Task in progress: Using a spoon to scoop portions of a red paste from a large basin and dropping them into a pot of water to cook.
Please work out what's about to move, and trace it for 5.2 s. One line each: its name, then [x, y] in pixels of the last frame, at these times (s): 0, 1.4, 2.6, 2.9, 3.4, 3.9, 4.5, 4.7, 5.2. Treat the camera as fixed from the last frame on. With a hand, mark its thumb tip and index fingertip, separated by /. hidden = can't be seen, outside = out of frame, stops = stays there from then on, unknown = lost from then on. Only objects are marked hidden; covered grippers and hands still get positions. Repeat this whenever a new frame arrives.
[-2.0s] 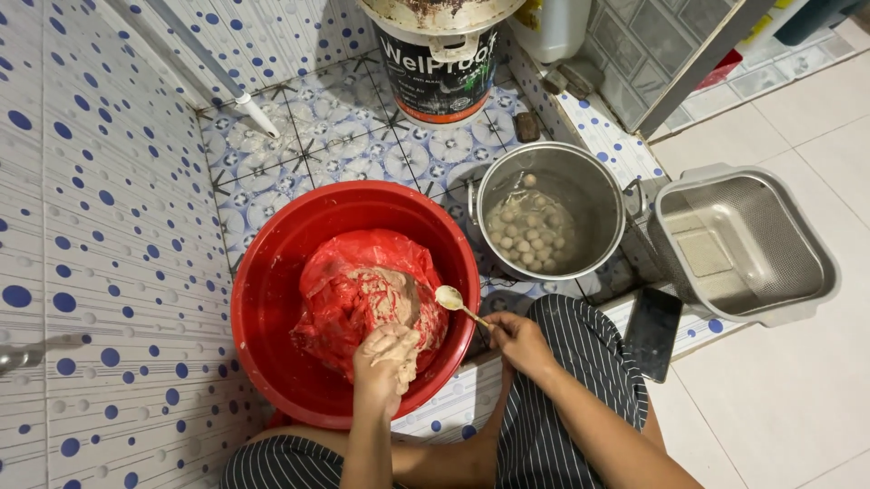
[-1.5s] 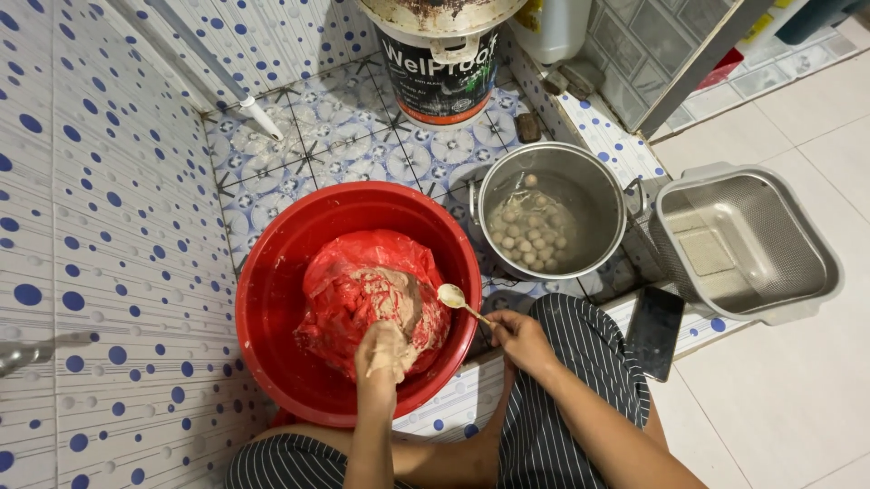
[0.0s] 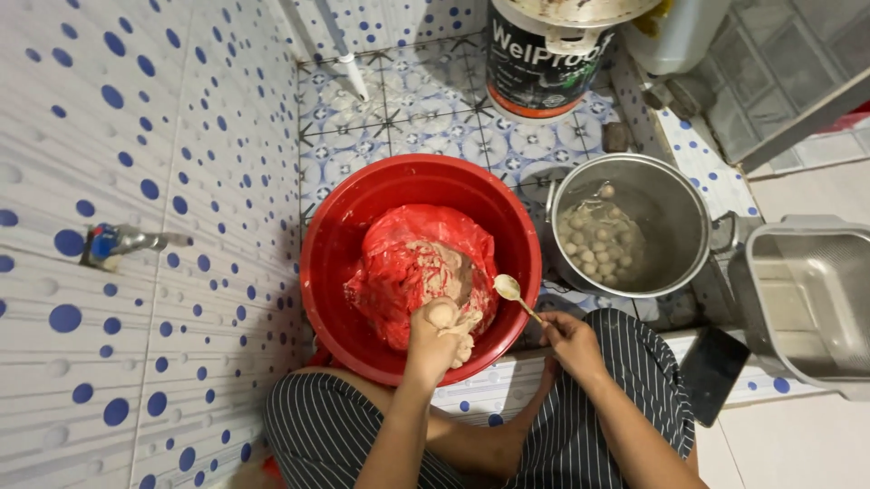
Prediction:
small gold spoon: [521, 302] [520, 295] [461, 321] [466, 328] [598, 258] [619, 254] [620, 254] [621, 245] [623, 252]
small beige meatball: hidden hidden [443, 313] [447, 318] [580, 240] hidden hidden hidden hidden
left hand: [459, 329]/[459, 316] [454, 324]/[457, 300] [461, 327]/[463, 314] [465, 319]/[458, 311] [457, 329]/[454, 324] [455, 322]/[438, 328] [459, 320]/[439, 329] [459, 318]/[444, 328] [450, 333]/[454, 329]
right hand: [545, 327]/[538, 318] [545, 324]/[535, 313] [498, 354]/[483, 334] [507, 353]/[490, 352] [622, 279]/[614, 270] [631, 268]/[623, 263] [642, 269]/[627, 269] [649, 270]/[630, 262] [648, 271]/[637, 265]

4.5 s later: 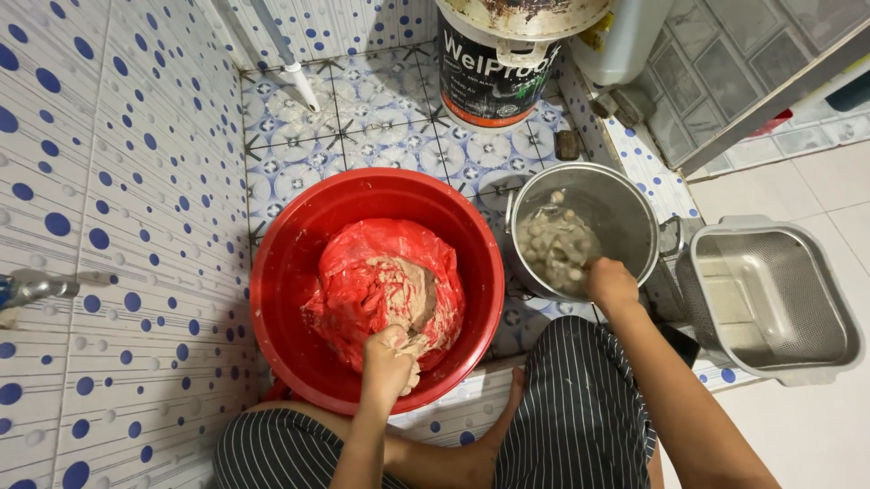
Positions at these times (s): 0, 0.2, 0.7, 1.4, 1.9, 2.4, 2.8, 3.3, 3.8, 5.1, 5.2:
small gold spoon: [575, 262] [576, 254] [578, 260] [465, 342] [451, 357] [473, 340] [481, 325] [485, 316] stops
handful of beige meat paste: [405, 350] [409, 351] [406, 353] [410, 339] [416, 339] [384, 345] [407, 348] [417, 348] [408, 354] [416, 358] [414, 359]
left hand: [420, 343]/[399, 355] [420, 340]/[404, 354] [411, 357]/[415, 352] [412, 348]/[411, 322] [441, 335]/[438, 333] [390, 321]/[393, 320] [421, 355]/[424, 327] [432, 343]/[420, 336] [418, 333]/[424, 335] [436, 361]/[434, 346] [428, 370]/[427, 353]
right hand: [596, 277]/[582, 277] [603, 277]/[585, 270] [602, 278]/[592, 272] [503, 363]/[494, 360] [480, 366]/[464, 363] [507, 365]/[494, 359] [507, 353]/[496, 342] [507, 341]/[501, 332] stops

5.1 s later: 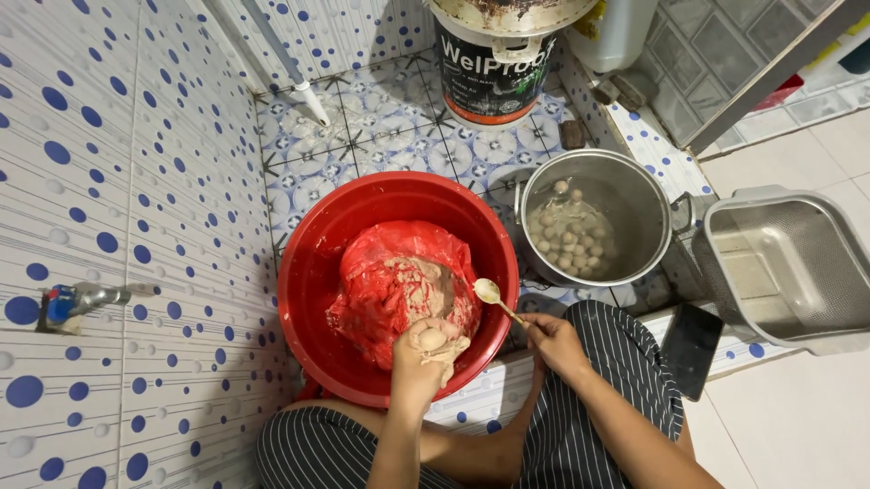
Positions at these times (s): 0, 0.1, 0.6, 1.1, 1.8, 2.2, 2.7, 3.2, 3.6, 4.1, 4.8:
small gold spoon: [500, 303] [500, 303] [498, 308] [454, 322] [446, 347] [454, 351] [573, 254] [583, 246] [590, 238] [590, 244] [472, 376]
small beige meatball: hidden hidden hidden [423, 344] [423, 339] [430, 343] [556, 242] hidden hidden hidden hidden
left hand: [457, 346]/[454, 331] [450, 355]/[447, 339] [449, 329]/[450, 348] [451, 356]/[446, 340] [441, 356]/[447, 342] [451, 345]/[437, 340] [431, 354]/[423, 358] [432, 356]/[423, 358] [435, 357]/[419, 359] [435, 356]/[425, 359] [442, 356]/[444, 333]
right hand: [527, 326]/[515, 319] [527, 326]/[516, 319] [526, 336]/[515, 325] [500, 359]/[481, 337] [483, 377]/[467, 355] [493, 374]/[477, 367] [598, 272]/[588, 265] [612, 270]/[597, 268] [616, 266]/[600, 256] [611, 260]/[605, 255] [507, 384]/[495, 386]

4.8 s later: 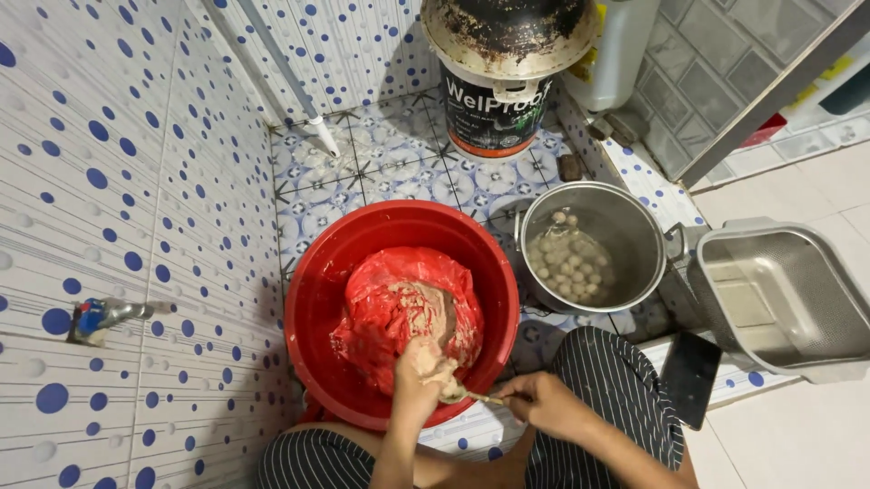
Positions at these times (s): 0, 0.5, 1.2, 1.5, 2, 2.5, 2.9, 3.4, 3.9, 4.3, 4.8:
small gold spoon: [472, 395] [473, 383] [466, 381] [475, 351] [496, 344] stops
handful of beige meat paste: [432, 365] [438, 362] [428, 366] [414, 366] [428, 364] [440, 364] stops
left hand: [442, 376]/[445, 352] [430, 344]/[450, 359] [415, 362]/[431, 345] [410, 354]/[414, 337] [445, 373]/[445, 358] [452, 362]/[451, 344] [459, 366]/[453, 354] [451, 371]/[457, 351] [461, 367]/[454, 363] [460, 355]/[455, 362] [458, 371]/[448, 371]
right hand: [506, 403]/[494, 405] [511, 394]/[493, 392] [512, 399]/[479, 376] [515, 385]/[500, 367] [525, 370]/[516, 362] [524, 363]/[516, 356] stops

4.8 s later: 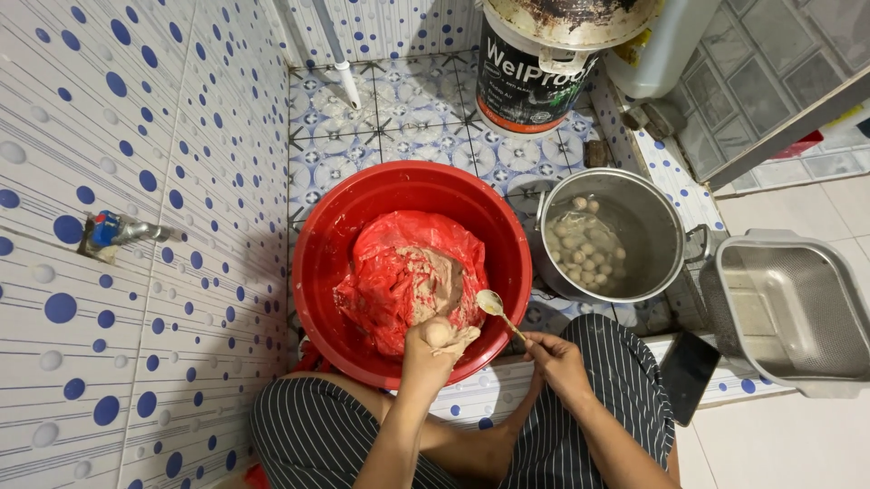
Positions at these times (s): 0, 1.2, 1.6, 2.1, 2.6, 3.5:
small gold spoon: [503, 316] [460, 330] [463, 339] [568, 274] [605, 263] [499, 324]
small beige meatball: [436, 333] [430, 328] [440, 332] [548, 261] hidden hidden
left hand: [467, 341]/[457, 340] [464, 336]/[459, 326] [454, 341]/[448, 324] [447, 337]/[440, 348] [443, 346]/[430, 347] [465, 326]/[442, 299]
right hand: [528, 343]/[519, 335] [507, 370]/[491, 343] [502, 378]/[482, 357] [591, 299]/[588, 314] [629, 284]/[623, 286] [540, 364]/[523, 341]

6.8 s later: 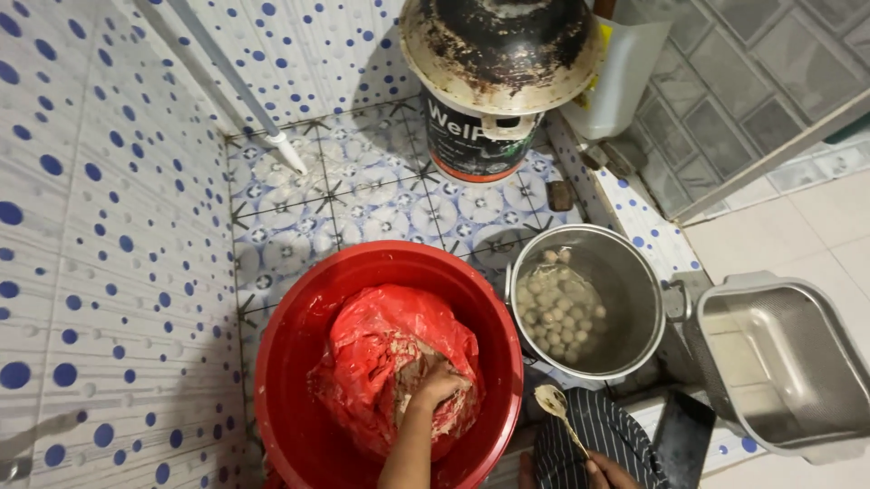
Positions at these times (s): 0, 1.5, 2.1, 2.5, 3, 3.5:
handful of beige meat paste: [446, 379] [383, 410] [396, 414] [393, 418] [395, 422] [389, 428]
left hand: [463, 386]/[459, 385] [399, 400]/[389, 401] [420, 409]/[413, 397] [416, 413]/[407, 409] [420, 421]/[411, 411] [398, 408]/[407, 401]

